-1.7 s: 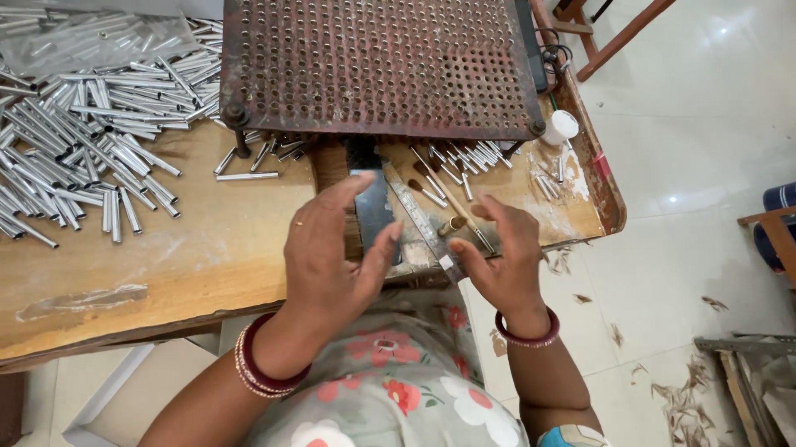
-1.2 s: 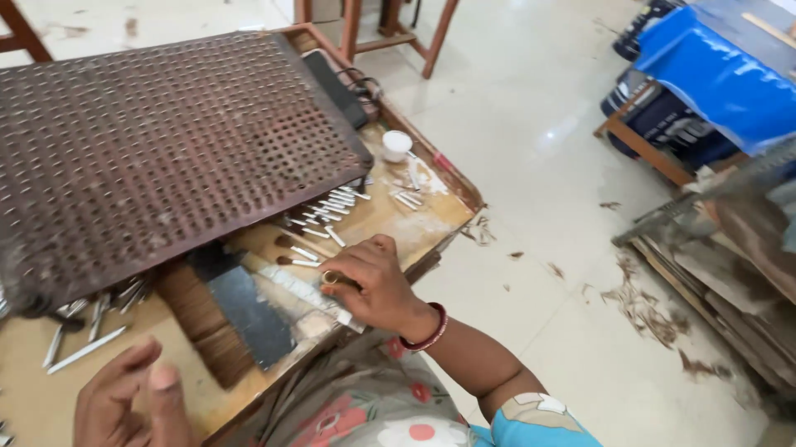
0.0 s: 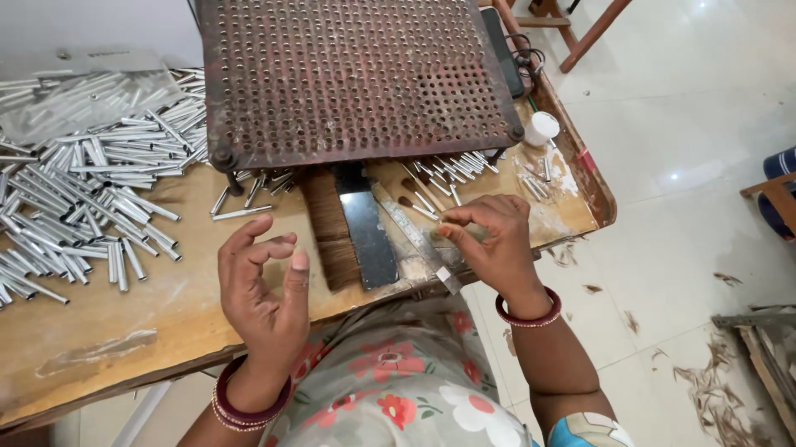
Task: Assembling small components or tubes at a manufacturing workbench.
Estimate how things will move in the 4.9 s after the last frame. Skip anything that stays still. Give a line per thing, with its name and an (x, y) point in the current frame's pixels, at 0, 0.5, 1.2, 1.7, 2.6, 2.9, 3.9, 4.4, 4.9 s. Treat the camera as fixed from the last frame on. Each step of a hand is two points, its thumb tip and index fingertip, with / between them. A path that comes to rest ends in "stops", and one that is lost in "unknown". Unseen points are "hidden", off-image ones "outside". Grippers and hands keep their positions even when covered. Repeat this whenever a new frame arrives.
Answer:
small brass cylinder mould: (448, 227) (429, 230) stops
silver ferrule tube: hidden hidden hidden hidden (164, 141) (412, 294) (406, 303) (400, 306) (391, 283)
tuft of brown bristles: (453, 235) (455, 238) (425, 275) (462, 260) (450, 270) (431, 290) (429, 301) (423, 303) (409, 289)
left hand: (298, 252)/(287, 248) (386, 267)/(375, 238) (420, 278)/(419, 288) (198, 202)/(204, 189) (161, 148)/(153, 139) (391, 303)/(399, 287) (397, 310)/(399, 298) (401, 313)/(397, 298) (389, 291)/(387, 276)
right hand: (437, 234)/(449, 219) (469, 229)/(464, 230) (429, 290)/(436, 273) (480, 265)/(482, 252) (469, 266)/(470, 254) (449, 289)/(439, 278) (423, 337)/(428, 277) (437, 366)/(429, 275) (434, 272)/(438, 259)

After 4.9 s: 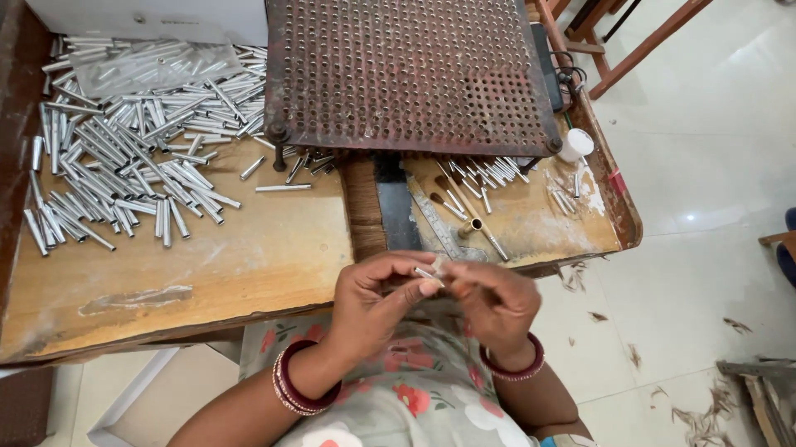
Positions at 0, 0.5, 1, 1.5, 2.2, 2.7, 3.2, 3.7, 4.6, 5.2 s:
small brass cylinder mould: (470, 228) (470, 228) (470, 228) (470, 228) (470, 228) (470, 228) (470, 228) (470, 228) (521, 217) (513, 226)
silver ferrule tube: (428, 276) (368, 219) (377, 225) (403, 248) (450, 309) (446, 299) (493, 304) (486, 309) hidden hidden
thin wooden poking stick: (473, 211) (504, 208) (450, 274) (491, 213) (480, 214) stops
tuft of brown bristles: (443, 284) (391, 231) (390, 235) (390, 240) (418, 265) (438, 283) (489, 292) (478, 297) hidden hidden
left hand: (425, 282)/(425, 268) (368, 226)/(370, 218) (375, 232)/(378, 224) (410, 258)/(406, 257) (431, 289)/(435, 291) (447, 309)/(445, 303) (462, 333)/(454, 306) (451, 353)/(436, 334) (340, 231)/(340, 231) (348, 240)/(346, 239)
right hand: (468, 272)/(473, 260) (527, 239)/(533, 235) (482, 300)/(493, 288) (511, 253)/(516, 239) (456, 323)/(462, 306) (444, 321)/(451, 314) (492, 310)/(500, 301) (497, 321)/(492, 308) (500, 223)/(510, 205) (511, 232)/(514, 216)

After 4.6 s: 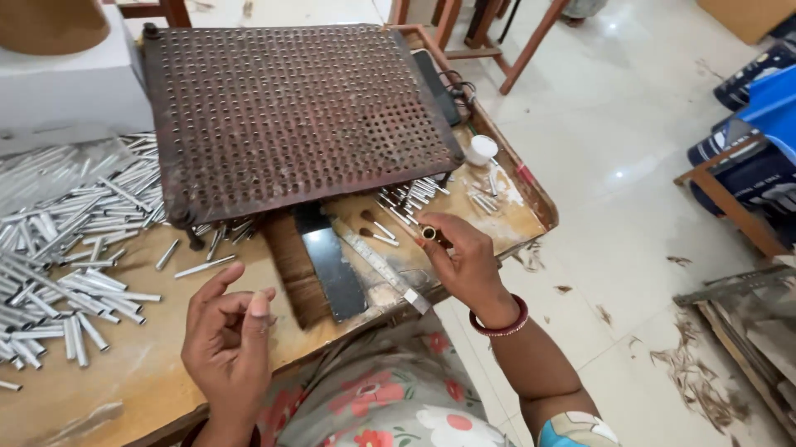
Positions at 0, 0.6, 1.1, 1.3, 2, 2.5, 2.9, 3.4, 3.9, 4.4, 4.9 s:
small brass cylinder mould: (430, 235) (426, 245) (394, 267) (394, 267) (394, 267) (394, 267) (394, 267) (394, 267) (394, 267) (394, 267) (408, 261)
tuft of brown bristles: hidden hidden hidden hidden hidden (305, 335) (347, 323) (368, 328) (407, 262) (396, 261) (405, 258)
left hand: (258, 304)/(259, 303) (270, 310)/(268, 309) (315, 346)/(285, 282) (322, 345)/(289, 279) (260, 335)/(225, 301) (306, 347)/(293, 331) (313, 351)/(292, 335) (360, 336)/(361, 337) (391, 273)/(386, 216) (384, 280)/(369, 224) (280, 302)/(269, 325)
right hand: (419, 243)/(422, 224) (430, 249)/(425, 235) (379, 292)/(383, 265) (356, 324)/(354, 299) (333, 340)/(332, 326) (315, 327)/(319, 321) (352, 325)/(359, 310) (379, 338)/(381, 319) (413, 251)/(411, 249) (396, 297)/(394, 243) (387, 273)/(396, 254)

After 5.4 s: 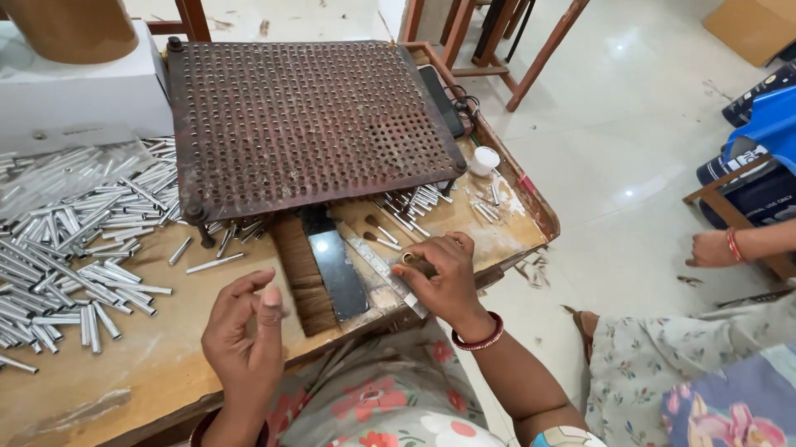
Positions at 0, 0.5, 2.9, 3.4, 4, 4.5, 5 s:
left hand: (274, 295)/(279, 314) (276, 296)/(266, 289) unknown
right hand: (394, 274)/(409, 260) (394, 272)/(410, 259) (385, 264)/(403, 250) (388, 262)/(405, 249) (388, 263)/(408, 245) (425, 249)/(430, 240) (433, 225)/(437, 223)

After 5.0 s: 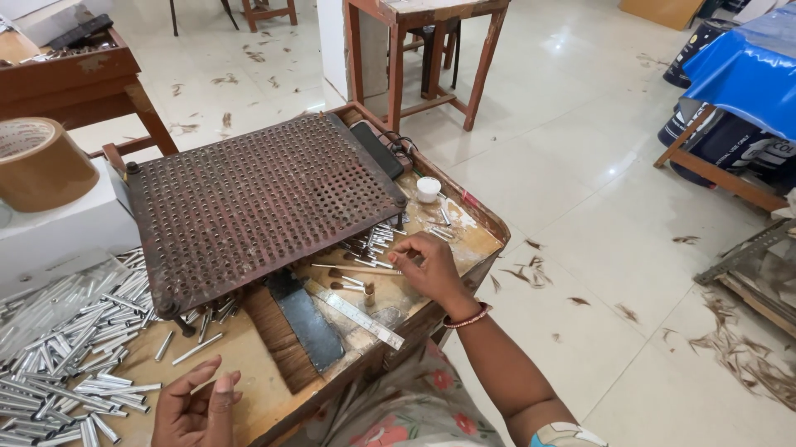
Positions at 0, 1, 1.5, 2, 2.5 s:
left hand: (222, 382)/(205, 374) (205, 382)/(189, 376) (203, 379)/(187, 374) (200, 378)/(186, 372) (201, 373)/(186, 368)

